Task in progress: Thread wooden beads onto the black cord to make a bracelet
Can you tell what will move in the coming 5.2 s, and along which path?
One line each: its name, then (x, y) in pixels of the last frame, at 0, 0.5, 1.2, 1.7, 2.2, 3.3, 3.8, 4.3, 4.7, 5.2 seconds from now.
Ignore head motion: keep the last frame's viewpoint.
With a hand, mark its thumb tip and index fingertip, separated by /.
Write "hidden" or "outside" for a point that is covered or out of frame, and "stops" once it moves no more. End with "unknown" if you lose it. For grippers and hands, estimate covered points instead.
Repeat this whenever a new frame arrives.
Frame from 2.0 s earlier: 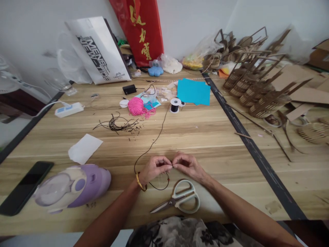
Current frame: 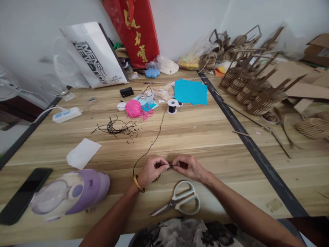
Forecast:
left hand: (169, 166)/(168, 169) (170, 168)/(169, 170) (169, 167)/(168, 170) (169, 168)/(169, 171) (169, 168)/(169, 171) (170, 169)/(170, 171) (170, 170)/(171, 170) (170, 171)/(170, 169) (172, 171)/(171, 170) (165, 162)/(165, 163)

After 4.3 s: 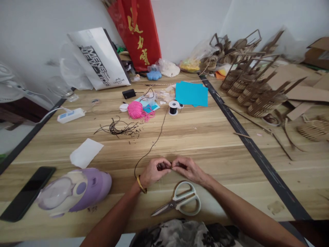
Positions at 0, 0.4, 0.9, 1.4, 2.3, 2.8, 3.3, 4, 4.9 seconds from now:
long black cord: (136, 165) (136, 165) (136, 165) (153, 146) (137, 165) (137, 164) (136, 165) (136, 163) (137, 161)
left hand: (171, 171)/(171, 169) (173, 171)/(171, 170) (166, 162)/(166, 163) (154, 159)/(160, 154) (170, 164)/(170, 167) (164, 159)/(164, 161) (163, 159)/(163, 160) (163, 158)/(163, 160) (166, 155)/(164, 159)
right hand: (173, 169)/(173, 170) (172, 169)/(173, 171) (176, 163)/(177, 166) (176, 159)/(178, 162) (173, 166)/(172, 168) (170, 170)/(167, 166) (164, 172)/(162, 169) (166, 166)/(163, 166) (168, 164)/(165, 165)

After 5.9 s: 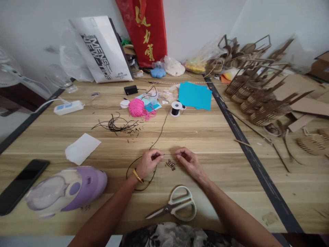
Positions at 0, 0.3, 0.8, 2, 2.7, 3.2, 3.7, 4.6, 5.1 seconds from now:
left hand: (163, 157)/(163, 159) (163, 157)/(163, 159) (163, 157)/(163, 159) (168, 163)/(169, 165) stops
right hand: (177, 156)/(176, 155) (176, 160)/(175, 160) (175, 165)/(173, 165) (172, 164)/(173, 163) stops

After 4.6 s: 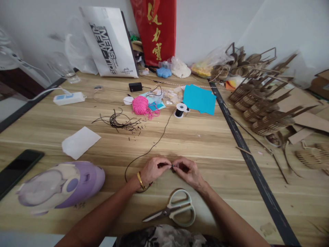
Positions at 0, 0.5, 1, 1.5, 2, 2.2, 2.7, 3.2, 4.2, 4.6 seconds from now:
left hand: (170, 166)/(172, 168) (170, 166)/(172, 168) (170, 166)/(173, 168) (171, 166)/(173, 168) (170, 166)/(173, 168) (170, 167)/(173, 168) (169, 167)/(171, 168) (169, 165)/(173, 161) (170, 164)/(168, 166) (170, 163)/(167, 164)
right hand: (173, 168)/(173, 167) (174, 167)/(173, 167) (174, 167)/(174, 166) (174, 167)/(173, 166) (173, 168)/(173, 168) (174, 168)/(172, 168) (173, 168)/(173, 167) (175, 169)/(173, 169) (180, 161)/(178, 161) (177, 164)/(174, 163)

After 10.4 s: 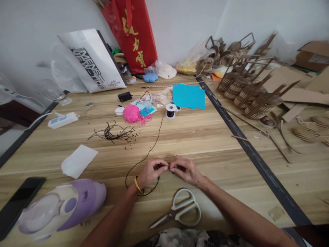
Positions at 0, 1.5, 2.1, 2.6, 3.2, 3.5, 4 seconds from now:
left hand: (168, 168)/(169, 169) (168, 167)/(168, 170) (166, 164)/(168, 169) (168, 165)/(169, 167) (170, 174)/(166, 177) (168, 173)/(168, 177) (166, 175)/(168, 179)

